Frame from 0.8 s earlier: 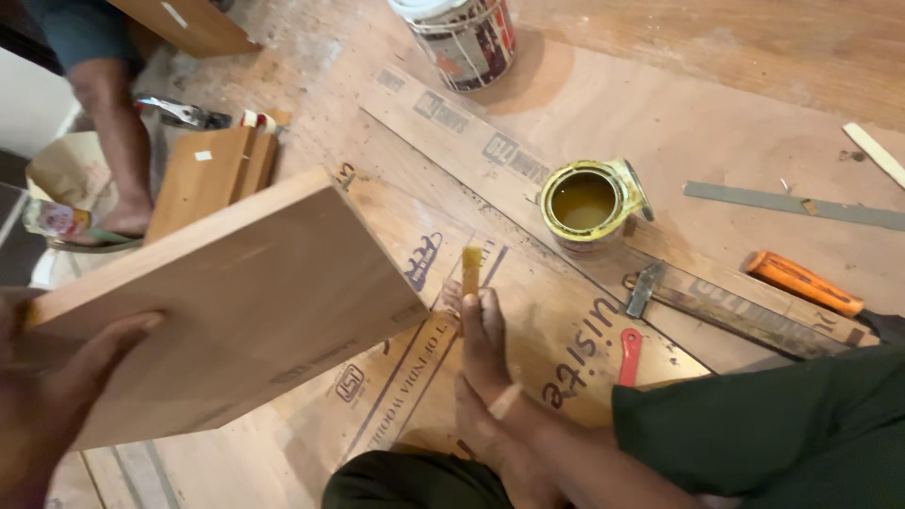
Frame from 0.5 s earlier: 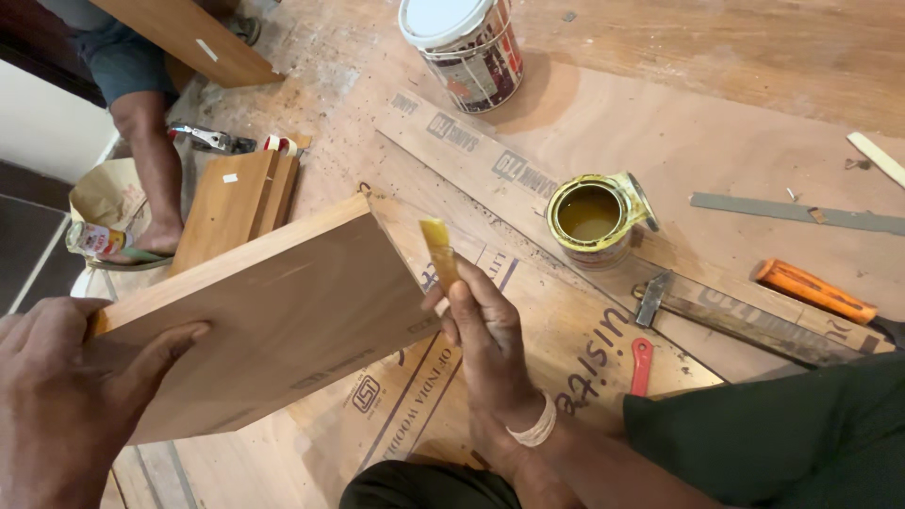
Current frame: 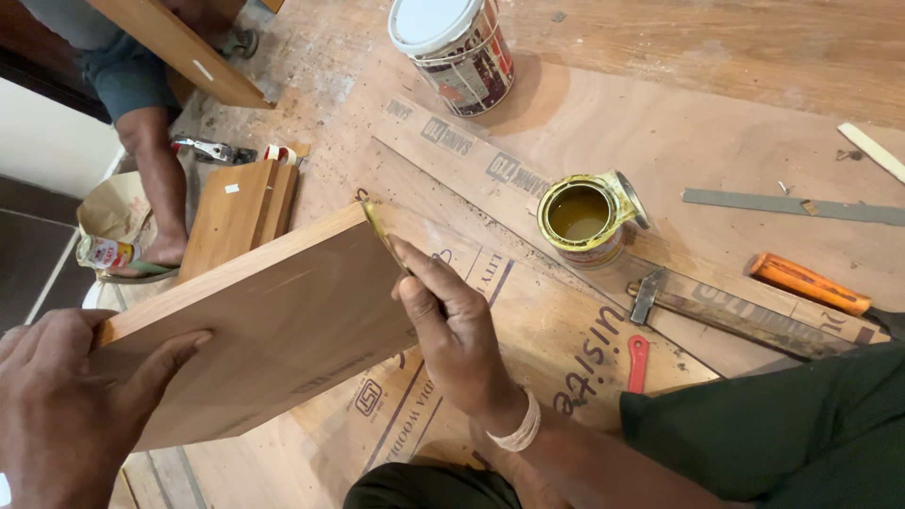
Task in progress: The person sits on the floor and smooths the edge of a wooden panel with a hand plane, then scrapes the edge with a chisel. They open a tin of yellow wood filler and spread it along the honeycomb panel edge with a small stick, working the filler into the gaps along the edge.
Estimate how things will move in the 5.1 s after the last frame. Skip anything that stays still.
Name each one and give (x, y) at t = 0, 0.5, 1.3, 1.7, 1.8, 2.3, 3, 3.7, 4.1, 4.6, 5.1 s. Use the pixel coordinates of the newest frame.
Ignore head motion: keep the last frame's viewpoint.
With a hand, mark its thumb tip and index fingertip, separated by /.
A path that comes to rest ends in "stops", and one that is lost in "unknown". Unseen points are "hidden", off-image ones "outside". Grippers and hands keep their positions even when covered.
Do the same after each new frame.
large plywood panel: (264, 329) (264, 329) (270, 325) (271, 323) (272, 322) (269, 326) (262, 327) (248, 331) (255, 327) (243, 333) (251, 329)
small flat spreading stick: (386, 240) (394, 249) (418, 283) (432, 305) (450, 314) (432, 302) (422, 252) (388, 245) (433, 286) (419, 297) (411, 248)
left hand: (192, 350)/(110, 341) (191, 346)/(112, 339) (194, 340)/(115, 335) (195, 332)/(118, 322) (198, 331)/(120, 320) (190, 340)/(116, 334) (192, 344)/(113, 332) (187, 343)/(119, 335) (186, 348)/(124, 336) (177, 360)/(150, 348) (182, 351)/(122, 344)
right hand: (406, 285)/(397, 241) (418, 295)/(409, 259) (435, 318)/(428, 289) (445, 325)/(438, 300) (449, 325)/(441, 302) (446, 321)/(433, 300) (441, 282)/(428, 246) (430, 300)/(410, 251) (444, 322)/(434, 285) (430, 319)/(418, 292) (432, 296)/(411, 253)

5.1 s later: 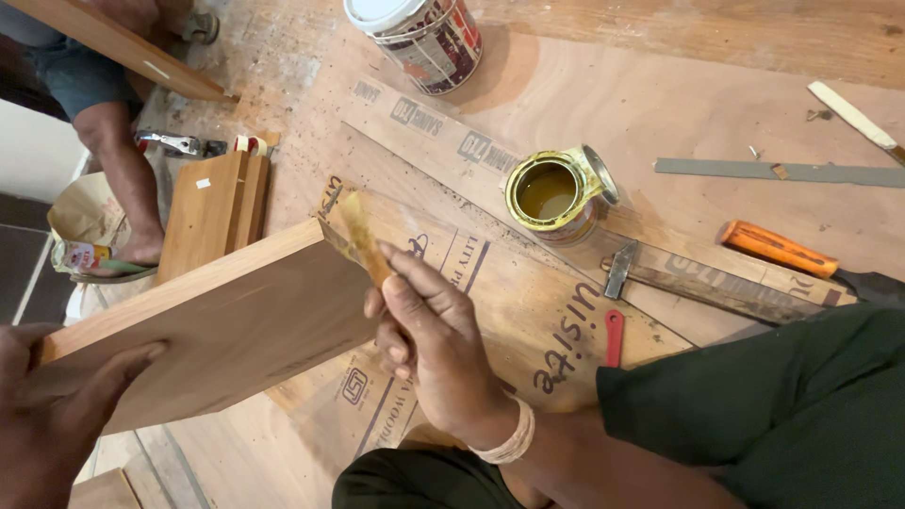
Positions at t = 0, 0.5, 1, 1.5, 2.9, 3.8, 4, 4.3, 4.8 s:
large plywood panel: (221, 329) (226, 323) (223, 324) (216, 331) (234, 328) (245, 305) stops
small flat spreading stick: (365, 240) (386, 267) (407, 264) (397, 289) (456, 291) (537, 195) (553, 177) (583, 160) (634, 207)
left hand: (149, 357)/(84, 355) (154, 348)/(81, 346) (152, 350)/(95, 355) (140, 371)/(147, 349) (175, 364)/(172, 353) (208, 290)/(136, 267) (210, 289)/(141, 259) (208, 284)/(140, 236) (213, 277)/(140, 228)
right hand: (388, 289)/(367, 244) (379, 316)/(386, 251) (405, 297)/(405, 244) (414, 316)/(400, 289) (476, 320)/(462, 291) (568, 191)/(563, 187) (564, 166)/(567, 167) (609, 151)/(603, 149) (660, 189)/(660, 200)

